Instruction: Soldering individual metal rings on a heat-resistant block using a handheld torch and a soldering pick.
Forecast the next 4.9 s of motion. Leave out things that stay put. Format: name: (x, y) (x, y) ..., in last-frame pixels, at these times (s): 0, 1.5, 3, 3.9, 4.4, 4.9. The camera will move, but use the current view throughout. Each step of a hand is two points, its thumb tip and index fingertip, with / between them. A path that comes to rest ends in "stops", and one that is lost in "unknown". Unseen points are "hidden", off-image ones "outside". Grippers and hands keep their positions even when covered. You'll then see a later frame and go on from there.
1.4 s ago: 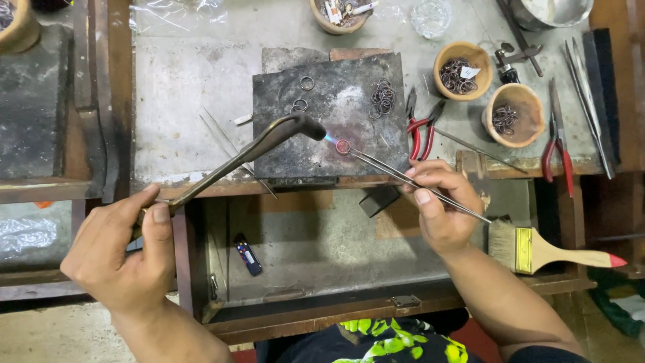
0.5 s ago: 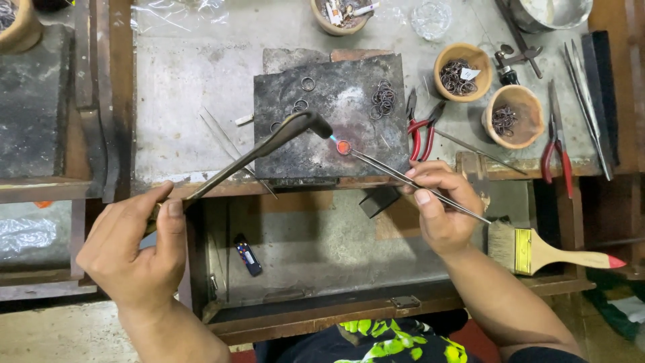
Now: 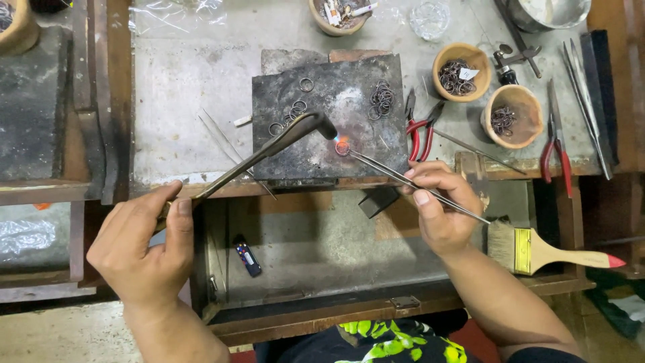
handheld gas torch: (240, 167) (179, 135) (192, 151) (198, 152) (198, 148) (230, 163)
long steel tweezers: (419, 187) (398, 207) (434, 170) (474, 217) (489, 229) (441, 185)
small metal ring: (342, 148) (349, 144) (348, 146) (378, 160) (395, 184) (351, 152)
left hand: (179, 196)/(178, 187) (112, 202)/(116, 188) (128, 200)/(130, 189) (127, 199)/(132, 189) (127, 201)/(132, 189) (158, 199)/(161, 191)
right hand: (419, 193)/(418, 184) (393, 212)/(392, 205) (423, 168)/(421, 157) (479, 237)/(477, 220) (495, 255)/(497, 238) (435, 184)/(428, 178)

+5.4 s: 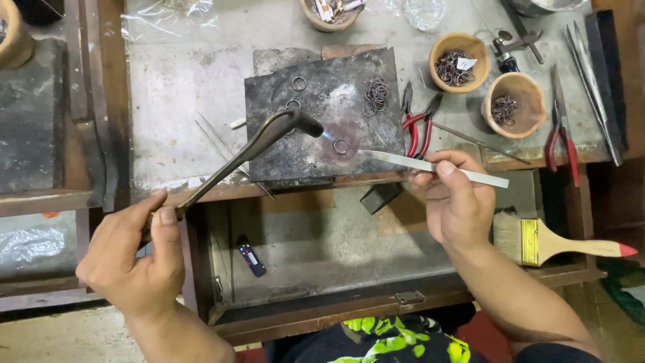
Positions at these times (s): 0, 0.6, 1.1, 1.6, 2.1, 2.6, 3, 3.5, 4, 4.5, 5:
handheld gas torch: (230, 166) (234, 171) (210, 153) (199, 153) (199, 152) (243, 171) (245, 173) (250, 173) stops
long steel tweezers: (433, 167) (421, 165) (442, 168) (429, 167) (454, 176) (430, 163) (428, 162) stops
left hand: (158, 203)/(161, 196) (165, 205)/(167, 196) (145, 203)/(146, 194) (136, 207)/(138, 197) (133, 206)/(138, 198) (175, 205)/(177, 196) (179, 203)/(181, 194) (184, 203)/(185, 194) (188, 203)/(188, 192) stops
right hand: (441, 167)/(431, 160) (432, 165)/(422, 160) (445, 172)/(441, 161) (422, 169)/(427, 159) (450, 176)/(452, 166) (436, 164)/(430, 158) (434, 160)/(428, 154) stops

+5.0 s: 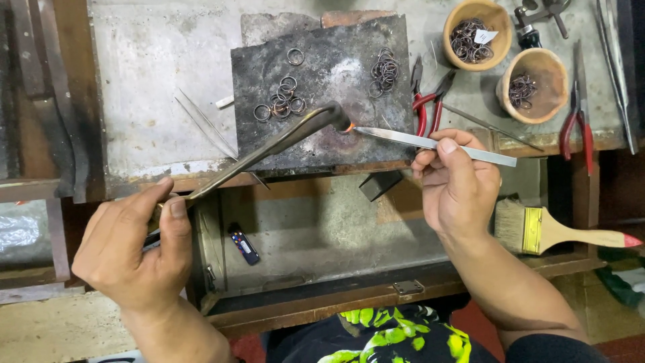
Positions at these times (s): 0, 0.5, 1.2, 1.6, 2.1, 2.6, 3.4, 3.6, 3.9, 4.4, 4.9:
handheld gas torch: (243, 162) (242, 163) (244, 163) (244, 163) (244, 163) (213, 149) (199, 145) (202, 147) (223, 158) (223, 159) (239, 160)
long steel tweezers: (435, 145) (435, 145) (434, 145) (435, 145) (435, 144) (453, 146) (450, 144) (459, 147) (461, 148) (460, 148) (445, 143)
small metal ring: (345, 125) (345, 125) (345, 125) (345, 125) (345, 125) (345, 125) (351, 128) (363, 131) (363, 139) (360, 136) (345, 125)
left hand: (170, 198)/(170, 184) (170, 196)/(169, 185) (170, 195)/(170, 182) (170, 195)/(170, 184) (168, 195)/(169, 184) (138, 198)/(137, 183) (123, 200)/(124, 185) (130, 200)/(129, 185) (145, 203)/(145, 188) (143, 203)/(145, 188) (162, 196)/(166, 185)
right hand: (444, 143)/(437, 137) (444, 143)/(438, 138) (443, 143)/(437, 138) (445, 142)/(437, 138) (444, 142)/(436, 138) (454, 146)/(450, 137) (449, 144)/(443, 135) (465, 150)/(457, 142) (466, 149)/(457, 142) (463, 151)/(455, 141) (450, 143)/(442, 132)

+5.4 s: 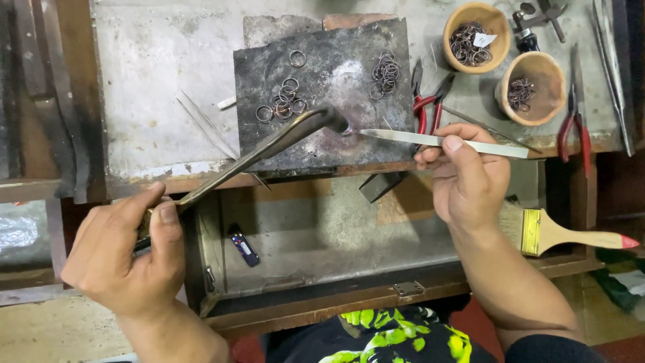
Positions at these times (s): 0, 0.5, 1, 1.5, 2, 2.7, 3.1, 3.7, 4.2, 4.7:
handheld gas torch: (239, 164) (243, 166) (246, 167) (246, 166) (247, 167) (246, 166) (246, 166) (241, 164) (210, 151) (211, 152)
long steel tweezers: (443, 142) (441, 140) (441, 140) (440, 140) (440, 139) (440, 140) (440, 139) (441, 138) (444, 157) (454, 135)
left hand: (160, 201)/(160, 189) (165, 198)/(163, 187) (171, 201)/(170, 185) (172, 200)/(170, 184) (174, 200)/(170, 184) (172, 199)/(170, 183) (171, 197)/(169, 184) (166, 200)/(165, 184) (135, 199)/(135, 185) (133, 201)/(139, 186)
right hand: (449, 142)/(438, 133) (446, 139)/(436, 132) (446, 139)/(438, 130) (446, 137)/(437, 130) (446, 138)/(437, 130) (445, 137)/(437, 130) (446, 137)/(435, 130) (449, 138)/(439, 130) (427, 156)/(427, 141) (449, 132)/(441, 125)

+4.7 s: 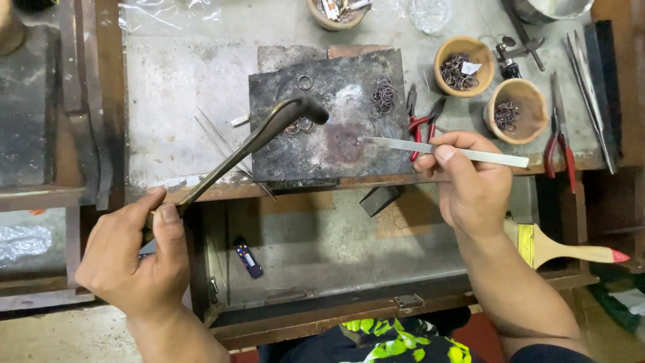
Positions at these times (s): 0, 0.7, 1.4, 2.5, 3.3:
handheld gas torch: (228, 163) (249, 179) (252, 183) (259, 177) (260, 178)
long steel tweezers: (446, 151) (441, 157) (454, 168) (437, 157) (438, 154)
small metal ring: (358, 143) (367, 161) (361, 154) (349, 148) (348, 148)
left hand: (158, 205)/(162, 193) (173, 213)/(173, 200) (176, 216)/(173, 201) (187, 205)/(188, 195) (193, 204)/(193, 194)
right hand: (442, 148)/(435, 143) (448, 155)/(439, 152) (465, 179)/(460, 167) (435, 159)/(428, 149) (444, 153)/(437, 148)

